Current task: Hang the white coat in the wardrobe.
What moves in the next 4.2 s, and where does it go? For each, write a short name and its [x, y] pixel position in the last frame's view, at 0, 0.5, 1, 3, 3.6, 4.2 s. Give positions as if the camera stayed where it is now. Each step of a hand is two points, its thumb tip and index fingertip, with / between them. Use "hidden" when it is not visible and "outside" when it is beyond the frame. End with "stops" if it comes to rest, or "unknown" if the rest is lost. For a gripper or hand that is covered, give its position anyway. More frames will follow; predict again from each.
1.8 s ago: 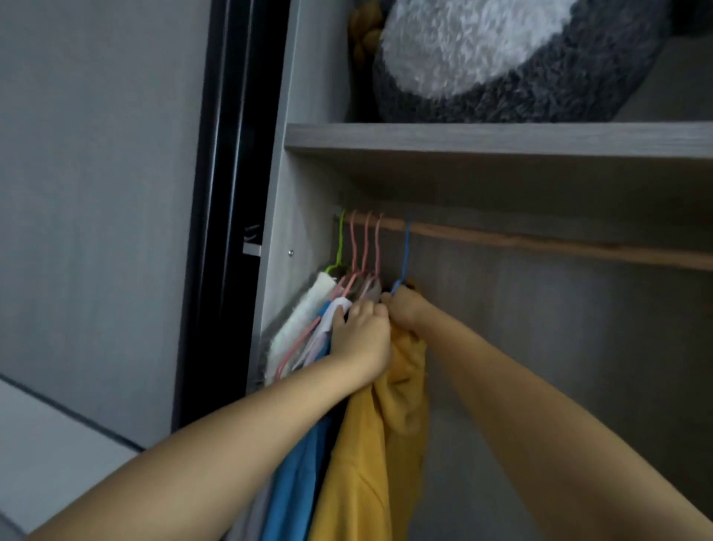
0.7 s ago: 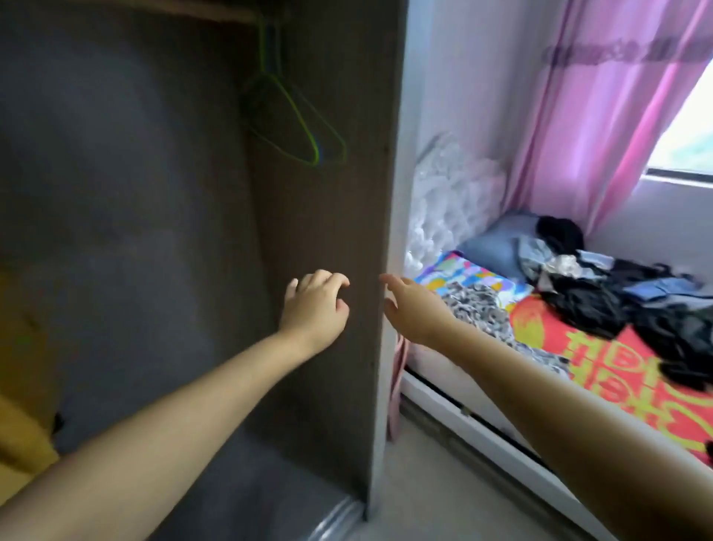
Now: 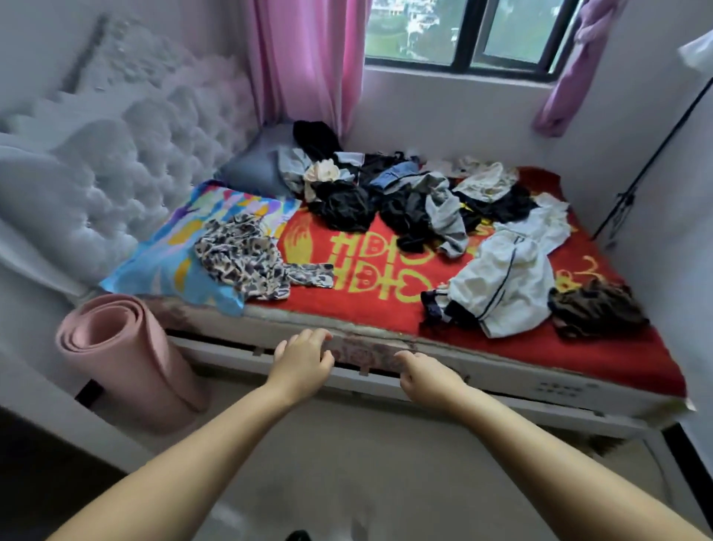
white coat with navy collar: [501, 284] [501, 284] [501, 284] [536, 161] [520, 152] [437, 182]
left hand: [326, 349]/[330, 335] [413, 261]/[412, 259] [486, 244]/[485, 245] [497, 133]/[508, 132] [500, 126]/[496, 122] [338, 189]/[334, 187]
right hand: [402, 371]/[395, 352] [473, 302]/[472, 293] [539, 277]/[533, 273] [569, 141]/[563, 139] [508, 119]/[494, 113] [459, 55]/[448, 42]

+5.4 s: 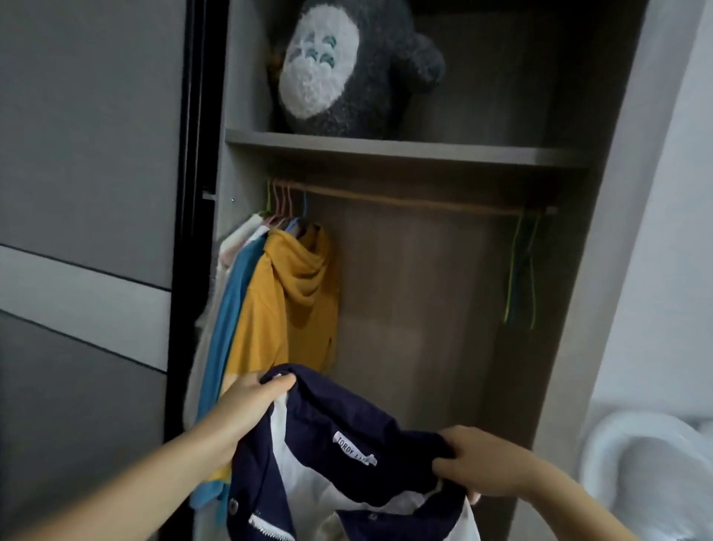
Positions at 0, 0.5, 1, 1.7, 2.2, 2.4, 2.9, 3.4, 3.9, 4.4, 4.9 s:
white coat with navy collar: [345, 480] [370, 387] [365, 349] [332, 402] [344, 439] [352, 440] [353, 452] [331, 411] [301, 302] [298, 290] [285, 298]
lime green hanger: [514, 257] [485, 244] [492, 243] [411, 305] [352, 329] [362, 349] [375, 349] [346, 314] [304, 223] [299, 206] [290, 209]
left hand: [296, 374]/[303, 381] [390, 330]/[392, 339] [382, 304]/[386, 313] [368, 320]/[368, 323] [338, 316]/[336, 316] [330, 326]/[332, 324] [367, 344]/[364, 341] [360, 356]/[350, 371] [315, 256]/[304, 255] [293, 238]/[297, 227] [283, 239]/[289, 214]
right hand: [428, 461]/[422, 471] [476, 268]/[478, 258] [513, 255]/[516, 244] [453, 294]/[421, 299] [384, 348]/[376, 372] [387, 374]/[383, 403] [393, 378]/[389, 390] [359, 351]/[354, 345] [315, 240]/[316, 245] [302, 221]/[305, 228] [295, 219]/[303, 222]

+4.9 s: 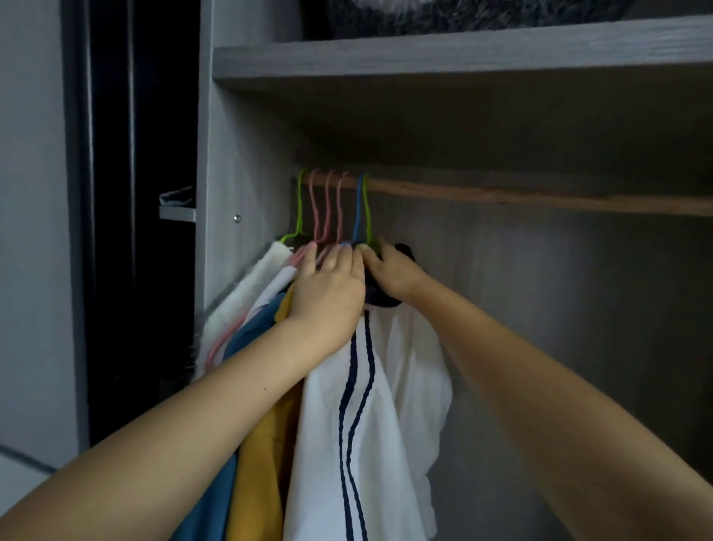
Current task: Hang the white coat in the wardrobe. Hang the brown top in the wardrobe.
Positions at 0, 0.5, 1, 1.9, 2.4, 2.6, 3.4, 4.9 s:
white coat with navy collar: [368, 424] [343, 422] stops
left hand: [346, 290]/[355, 237] outside unknown
right hand: [359, 244]/[367, 247] outside unknown

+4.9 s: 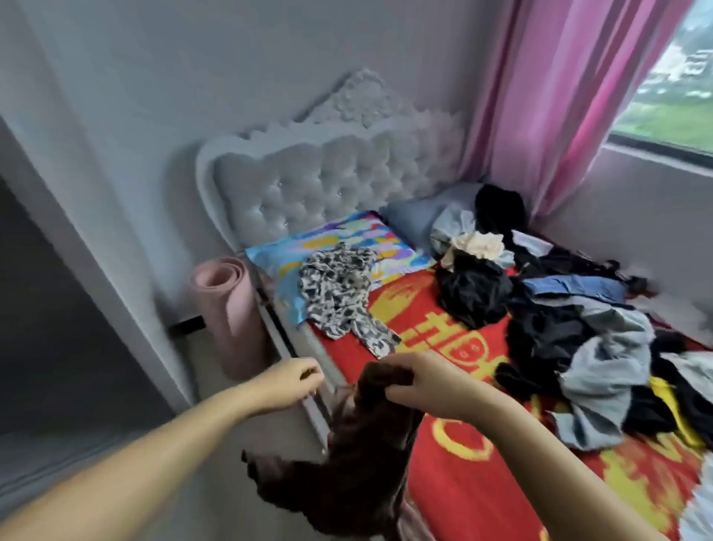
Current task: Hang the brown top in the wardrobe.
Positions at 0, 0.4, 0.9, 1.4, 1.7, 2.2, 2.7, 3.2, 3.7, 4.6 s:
brown top: [356, 463] [209, 378] [121, 307] [2, 290] outside outside outside outside outside outside
left hand: [322, 376]/[318, 388] [179, 308]/[193, 306] [11, 299]/[28, 287] outside outside outside outside outside outside outside
right hand: [388, 390]/[375, 386] [209, 267]/[174, 275] [65, 204]/[46, 201] [14, 183]/[1, 196] outside outside outside outside outside outside

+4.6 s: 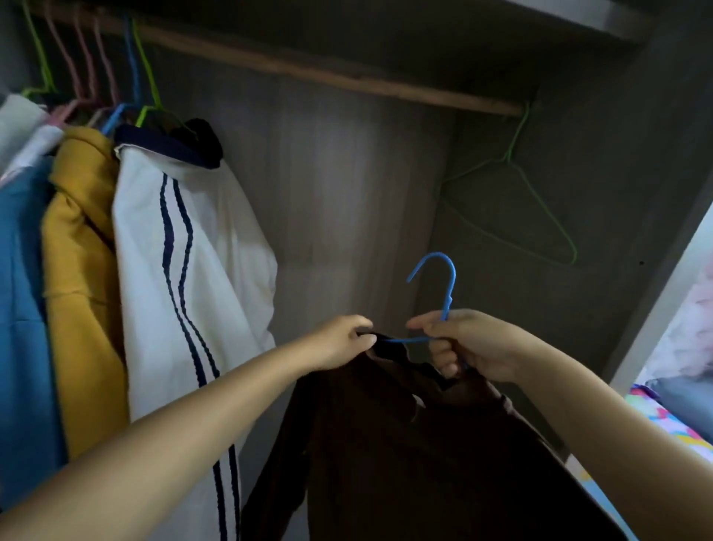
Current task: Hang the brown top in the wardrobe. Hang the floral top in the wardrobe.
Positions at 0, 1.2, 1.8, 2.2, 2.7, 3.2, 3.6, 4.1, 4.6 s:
brown top: [423, 457] [216, 253] [249, 331] stops
black-and-white floral top: [691, 521] [691, 521] [691, 521] [691, 521] [691, 521] [691, 521] [691, 521] [691, 521] [673, 507]
blue hanger: [443, 318] [173, 79] [204, 108] hidden hidden hidden hidden hidden hidden
left hand: [373, 333]/[373, 331] [168, 172]/[157, 136] [305, 244]/[316, 229] [496, 439]/[507, 441] outside outside outside [678, 479]/[686, 490] [666, 486]/[655, 470]
right hand: [420, 331]/[404, 332] [161, 130]/[178, 133] [349, 246]/[340, 231] [573, 456]/[552, 444] outside outside outside outside [709, 497]/[704, 484]

